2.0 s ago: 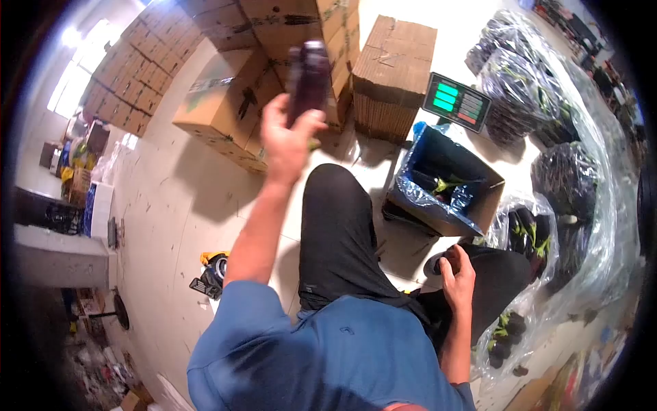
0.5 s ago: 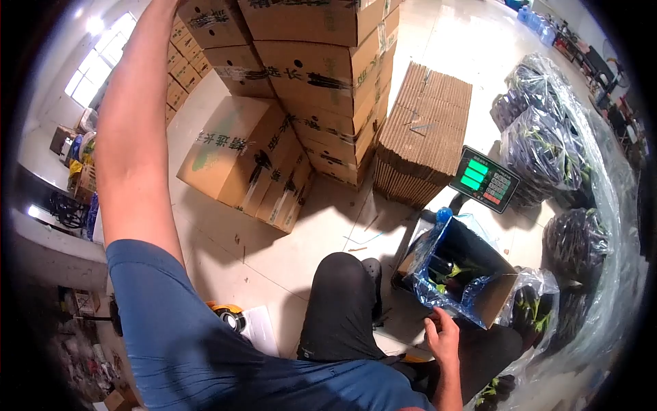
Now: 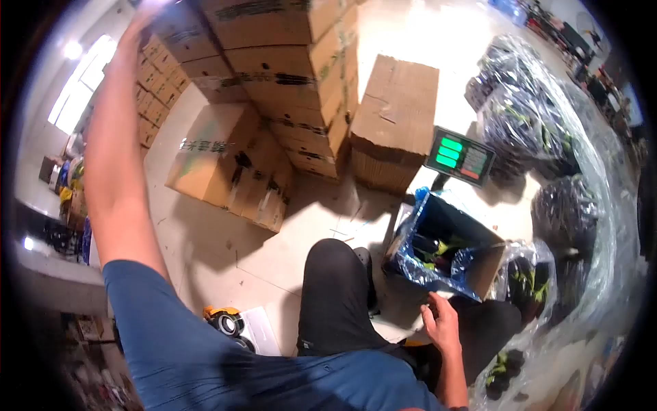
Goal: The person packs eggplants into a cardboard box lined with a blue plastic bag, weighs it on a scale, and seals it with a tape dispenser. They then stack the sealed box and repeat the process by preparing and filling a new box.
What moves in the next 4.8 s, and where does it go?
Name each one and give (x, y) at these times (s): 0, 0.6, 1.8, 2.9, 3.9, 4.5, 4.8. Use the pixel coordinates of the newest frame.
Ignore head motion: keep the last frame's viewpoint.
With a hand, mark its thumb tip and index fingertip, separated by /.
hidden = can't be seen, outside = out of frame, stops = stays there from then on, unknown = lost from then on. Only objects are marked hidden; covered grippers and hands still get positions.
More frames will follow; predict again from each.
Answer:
large purple eggplant: (532, 304) (532, 304) (532, 304) (542, 322) (477, 299) (509, 274) (438, 252)
left hand: outside outside (179, 3)/outside (480, 301)/(494, 278) (474, 273)/(472, 287) (445, 296)/(459, 270) (434, 286)/(434, 283)
right hand: (424, 309)/(431, 295) (440, 324)/(449, 311) (507, 303)/(509, 302) (552, 328)/(539, 311) (494, 329)/(515, 292) (513, 306)/(523, 281) (453, 268)/(455, 253)

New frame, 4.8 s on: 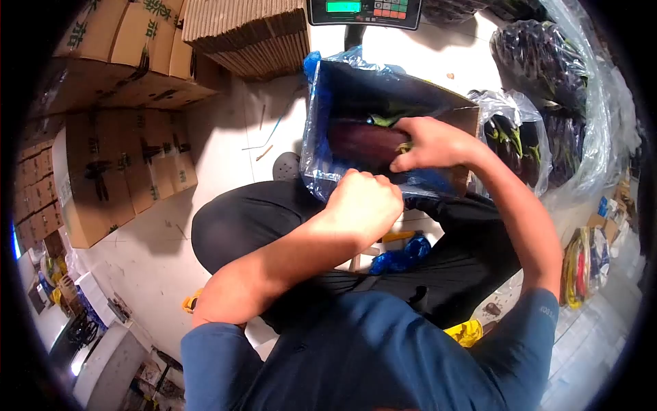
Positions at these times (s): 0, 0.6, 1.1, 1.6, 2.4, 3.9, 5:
blue plastic liner bag: (370, 132) (378, 128) (382, 127) (384, 128) (380, 134) (390, 143) (390, 143)
left hand: (378, 206)/(376, 201) (392, 236)/(395, 226) (400, 248)/(403, 237) (402, 255)/(406, 245) (417, 263)/(421, 252) (446, 257)/(455, 242) (438, 260)/(450, 246)
right hand: (401, 167)/(399, 136) (416, 177)/(426, 160) (449, 176)/(454, 174) (465, 192)/(467, 187) (446, 162)/(446, 135) (501, 170)/(515, 170) (531, 154)/(529, 150)

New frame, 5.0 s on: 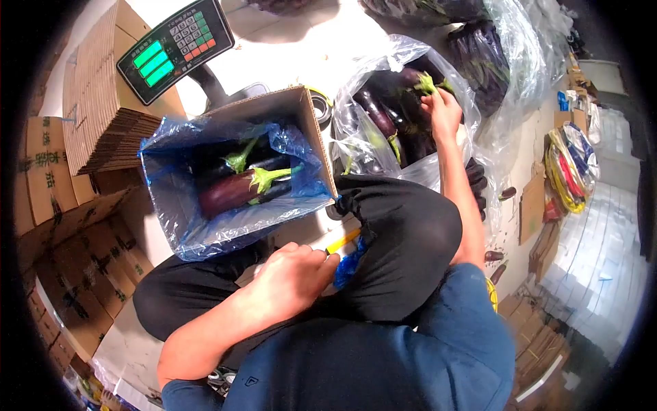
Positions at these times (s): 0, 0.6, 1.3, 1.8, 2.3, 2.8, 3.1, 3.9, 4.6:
purple eggplant with green stem: (413, 79) (326, 159) (226, 182) (243, 150) (235, 172) stops
blue plastic liner bag: (231, 187) (231, 187) (231, 187) (231, 187) (206, 202) (228, 164) (227, 168) (234, 171) (214, 190)
left hand: (328, 281)/(335, 261) (295, 236)/(302, 179) (214, 211)/(205, 192) (267, 169)/(259, 137) (142, 179)/(143, 163) (249, 158)/(268, 128) (264, 138)/(279, 119) (243, 113)/(245, 105) (192, 157)/(194, 145)
right hand: (434, 92)/(431, 88) (401, 264)/(395, 246) (322, 261)/(320, 233) (331, 269)/(328, 239) (301, 205)/(293, 179) (295, 146)/(300, 138) (300, 129)/(303, 125) (313, 120)/(319, 118) (321, 217)/(308, 197)

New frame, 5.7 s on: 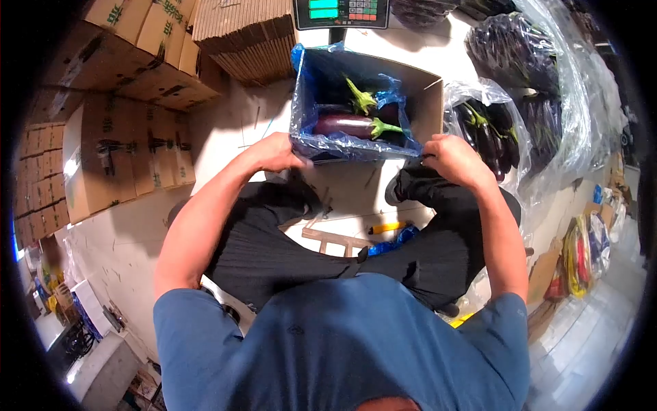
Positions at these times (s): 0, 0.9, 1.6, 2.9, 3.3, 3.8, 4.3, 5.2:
blue plastic liner bag: (352, 110) (346, 106) (361, 104) (349, 101) (348, 106) (345, 97) (347, 100) (350, 106)
left hand: (307, 167)/(310, 149) (291, 144)/(284, 147) (337, 50)/(339, 56) (355, 60)/(356, 59) (382, 86)/(382, 67) (303, 44)/(302, 40) (299, 64)/(298, 61) (389, 124)/(389, 122)
right hand: (428, 162)/(430, 157) (385, 108)/(383, 116) (424, 80)/(426, 66) (375, 129)/(376, 124) (382, 140)/(392, 131) (379, 130)/(386, 116) (381, 134)/(389, 121) (402, 132)/(406, 128)

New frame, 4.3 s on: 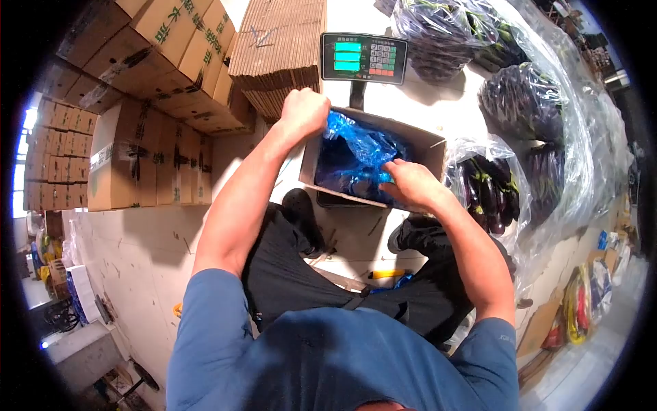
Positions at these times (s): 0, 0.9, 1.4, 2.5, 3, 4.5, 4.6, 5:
blue plastic liner bag: (359, 152) (362, 158) (353, 156) (376, 167) (372, 165) (372, 168) (372, 169) (376, 150)
left hand: (319, 116)/(318, 113) (394, 177)/(394, 176) (399, 205)/(403, 201) (402, 157)/(402, 155) (426, 141)/(415, 146) (378, 183)/(393, 149) (378, 185)/(393, 151) (380, 137)/(386, 129)
right hand: (384, 187)/(393, 176) (402, 187)/(406, 183) (376, 167)/(383, 138) (426, 152)/(426, 149) (401, 183)/(399, 182) (395, 190)/(400, 175) (383, 210)/(397, 187) (385, 176)/(407, 153)

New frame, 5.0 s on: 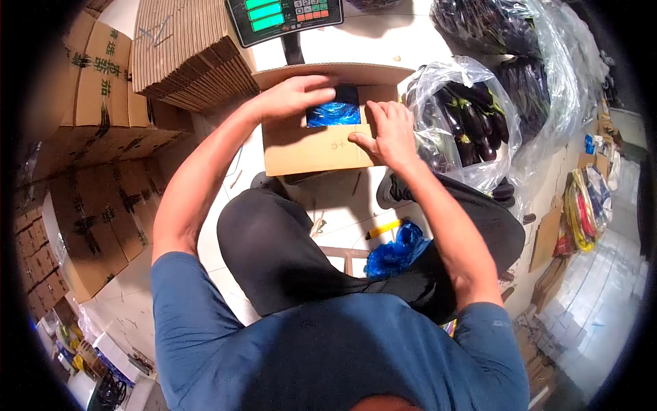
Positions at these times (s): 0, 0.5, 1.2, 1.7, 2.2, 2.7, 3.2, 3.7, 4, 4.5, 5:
cardboard packing box: (334, 123) (331, 127) (329, 137) (334, 132) (332, 122) stops
yellow tape dispenser: hidden hidden (378, 84) (396, 41) (376, 111) (374, 111) (367, 109) (368, 110) (367, 110) (371, 111) (351, 114)
left hand: (334, 95)/(338, 82) (330, 157)/(336, 117) (322, 144)/(330, 120) (323, 147)/(329, 120) (322, 143)/(313, 103) (315, 141)/(300, 89) (306, 137)/(302, 95) (315, 111)/(324, 117) (316, 107)/(323, 113) (190, 125)/(197, 131) (223, 131)/(229, 136)
right hand: (353, 138)/(372, 103) (369, 123)/(407, 99) (385, 91)/(392, 90) (404, 47)/(413, 38) (391, 128)/(395, 101) (391, 127)/(394, 96) (388, 125)/(385, 92) (393, 127)/(384, 92) (392, 127)/(385, 94) (392, 124)/(391, 97) (377, 122)/(373, 94)

